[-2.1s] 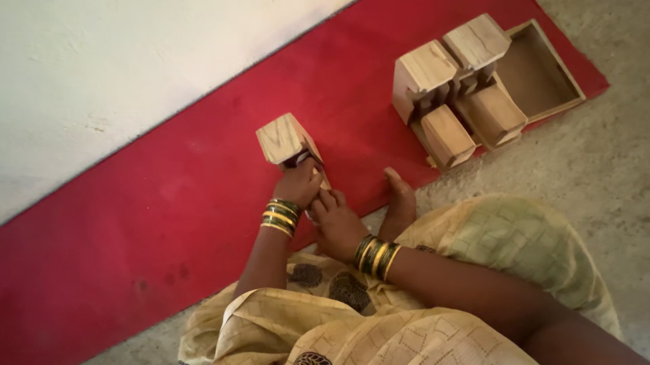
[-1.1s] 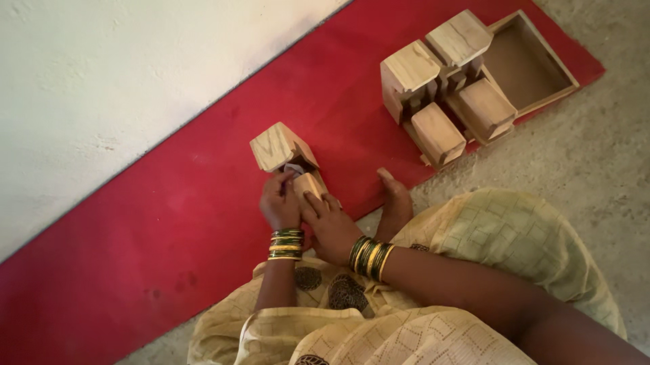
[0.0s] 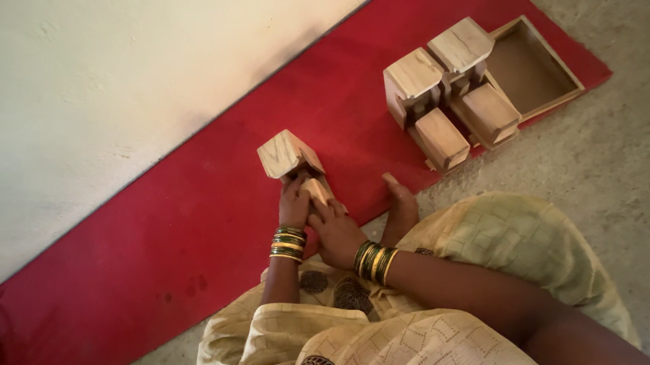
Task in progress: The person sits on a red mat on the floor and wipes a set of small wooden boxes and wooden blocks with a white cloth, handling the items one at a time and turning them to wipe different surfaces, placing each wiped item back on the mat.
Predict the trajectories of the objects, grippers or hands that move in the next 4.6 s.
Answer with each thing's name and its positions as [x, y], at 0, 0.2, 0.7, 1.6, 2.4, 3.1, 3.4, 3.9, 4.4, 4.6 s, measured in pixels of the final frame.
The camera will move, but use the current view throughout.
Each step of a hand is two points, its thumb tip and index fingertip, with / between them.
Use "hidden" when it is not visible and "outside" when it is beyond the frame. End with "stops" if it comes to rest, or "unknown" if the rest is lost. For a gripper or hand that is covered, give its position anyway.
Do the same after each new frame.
white cloth: [302, 169] [303, 168] [306, 168] [310, 169] [308, 164] [308, 165] [303, 165] [295, 165] [265, 139] [266, 158]
left hand: [305, 187]/[304, 172] [305, 196]/[294, 167] [314, 172]/[298, 158] [316, 180]/[303, 161] [311, 180]/[302, 166] [312, 182]/[302, 168] [315, 181]/[303, 165] [310, 193]/[293, 171] [297, 147]/[265, 136] [297, 165]/[262, 160]
right hand: [322, 243]/[308, 215] [322, 244]/[307, 211] [320, 238]/[311, 207] [322, 245]/[305, 212] [326, 255]/[312, 221] [327, 249]/[318, 226] [327, 256]/[316, 227] [329, 256]/[313, 227] [327, 257]/[317, 232] [327, 258]/[314, 234]

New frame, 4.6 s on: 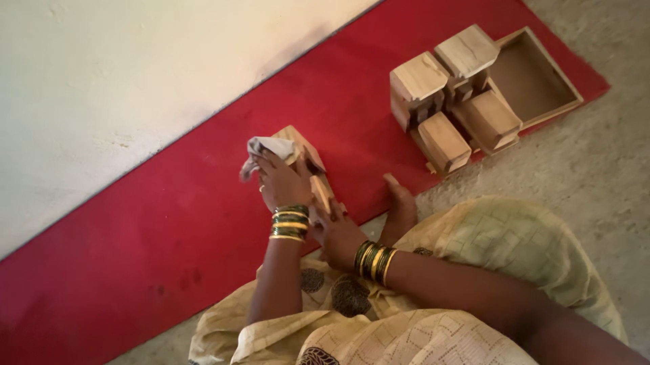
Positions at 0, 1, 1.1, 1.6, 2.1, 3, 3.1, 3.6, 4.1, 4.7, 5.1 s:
white cloth: [267, 152] [275, 137] [277, 143] [278, 135] [285, 132] [269, 138] [258, 139] [261, 142] [298, 166] [295, 160] [300, 161]
left hand: [298, 160]/[263, 154] [283, 153]/[274, 129] [268, 152]/[260, 130] [290, 168]/[271, 135] [296, 158]/[287, 132] [260, 159]/[259, 154] [251, 158]/[245, 146] [263, 156]/[248, 138] [273, 190]/[300, 180] [306, 192]/[289, 172] [299, 192]/[289, 179]
right hand: [324, 255]/[312, 230] [293, 168]/[282, 149] [294, 163]/[287, 153] [281, 155]/[281, 131] [294, 148]/[294, 128] [285, 150]/[279, 137] [273, 164]/[266, 145] [278, 172]/[264, 143] [285, 200]/[285, 193] [306, 184]/[306, 180] [301, 191]/[285, 171]

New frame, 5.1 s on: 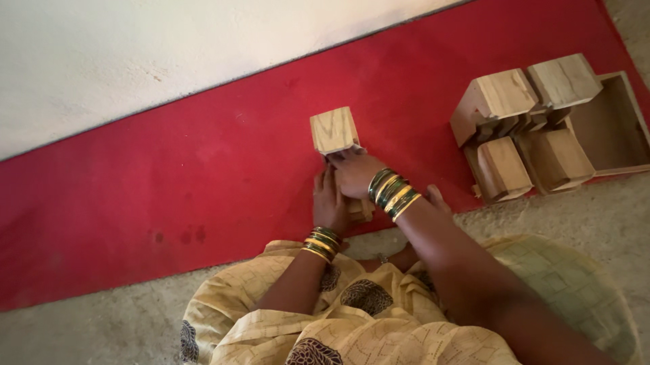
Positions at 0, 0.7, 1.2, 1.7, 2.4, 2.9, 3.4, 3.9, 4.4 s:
wooden toy engine with dark-grained roof: [342, 162] [341, 164] [342, 164] [342, 164] [341, 163] [324, 166] [317, 169] [315, 169] [327, 163]
white cloth: [348, 152] [343, 156] [340, 153] [338, 156] [367, 175] [363, 146] [361, 151] [343, 153] [361, 155]
left hand: [339, 184]/[330, 167] [328, 176]/[327, 167] [325, 177]/[321, 161] [329, 179]/[321, 162] [367, 194]/[315, 165] [330, 198]/[301, 163] [319, 190]/[310, 170] [322, 187]/[306, 166] [324, 184]/[312, 163]
right hand: [341, 184]/[329, 158] [336, 187]/[336, 179] [343, 183]/[343, 169] [341, 173]/[342, 173] [367, 168]/[364, 152] [352, 162]/[350, 146] [359, 135]/[356, 128] [343, 162]/[341, 146] [350, 135]/[347, 129]

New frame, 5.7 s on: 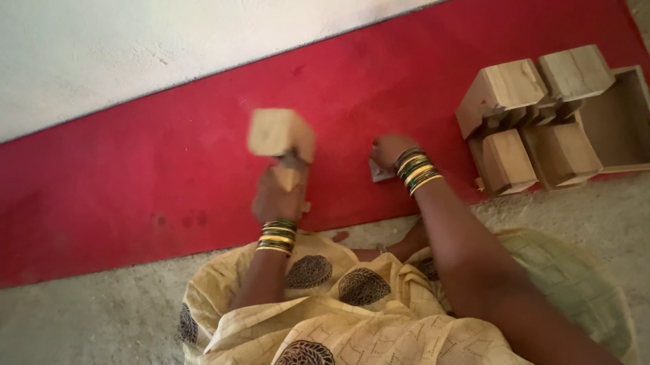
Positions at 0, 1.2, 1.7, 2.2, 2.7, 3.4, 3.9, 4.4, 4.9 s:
wooden toy engine with dark-grained roof: [283, 160] [262, 164] stops
wooden toy engine with pale roof: [499, 125] [499, 125] [499, 122] [442, 89] [355, 149] stops
white cloth: [380, 169] [361, 148] hidden hidden hidden hidden [361, 176] [354, 177] [350, 186]
left hand: [299, 184]/[267, 166] [284, 183]/[244, 170] [283, 174]/[242, 168] [281, 173]/[244, 171] [281, 173]/[243, 171] [280, 175]/[243, 170] [281, 175]/[242, 168] [281, 177]/[237, 161] [280, 175]/[238, 163]
right hand: [372, 152]/[378, 151] [358, 150]/[369, 147] [480, 162]/[523, 125] [435, 131]/[446, 97] [348, 183]/[357, 142] [378, 154]/[382, 134] [366, 170]/[356, 166] [353, 192]/[355, 168] [354, 192]/[351, 185]

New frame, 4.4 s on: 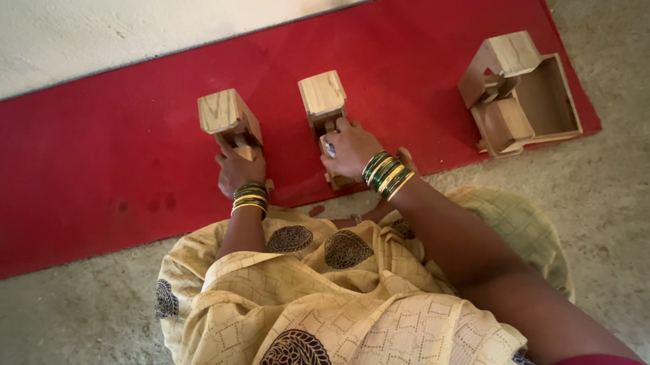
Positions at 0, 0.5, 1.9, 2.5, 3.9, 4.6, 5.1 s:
white cloth: [331, 149] [326, 159] [360, 162] [351, 140] [330, 183] [317, 153] [310, 132]
left hand: [258, 152]/[212, 137] [257, 150]/[213, 138] [256, 147]/[214, 139] [257, 150]/[215, 142] [325, 177]/[320, 174] [318, 154]/[312, 145] [311, 150]/[309, 136]
right hand: [331, 163]/[331, 140] [330, 164]/[328, 158] [362, 160]/[360, 157] [354, 141]/[350, 137] [349, 171]/[345, 163] [339, 167]/[345, 140] [338, 166]/[343, 140]

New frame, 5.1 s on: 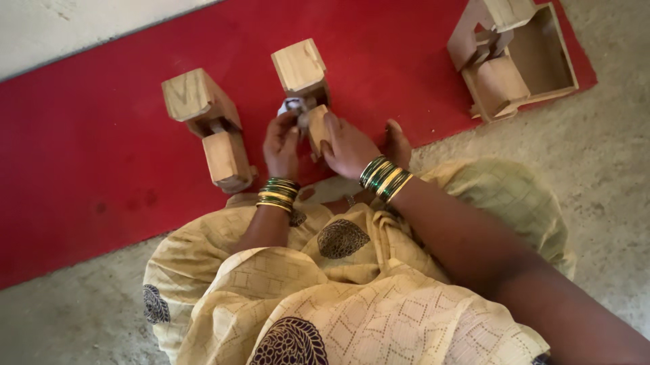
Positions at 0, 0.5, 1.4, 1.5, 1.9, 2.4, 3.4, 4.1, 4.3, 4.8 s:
white cloth: [291, 108] [294, 109] [296, 113] [296, 113] [298, 112] [299, 110] [297, 112] [293, 107] [310, 97] [314, 95]
left hand: [295, 128]/[291, 113] [304, 121]/[301, 106] [306, 120]/[303, 116] [306, 117]/[303, 115] [310, 117]/[305, 126] [311, 119]/[305, 123] [312, 116]/[302, 119] [310, 111]/[303, 105] [312, 110]/[308, 86] [312, 113]/[303, 92]

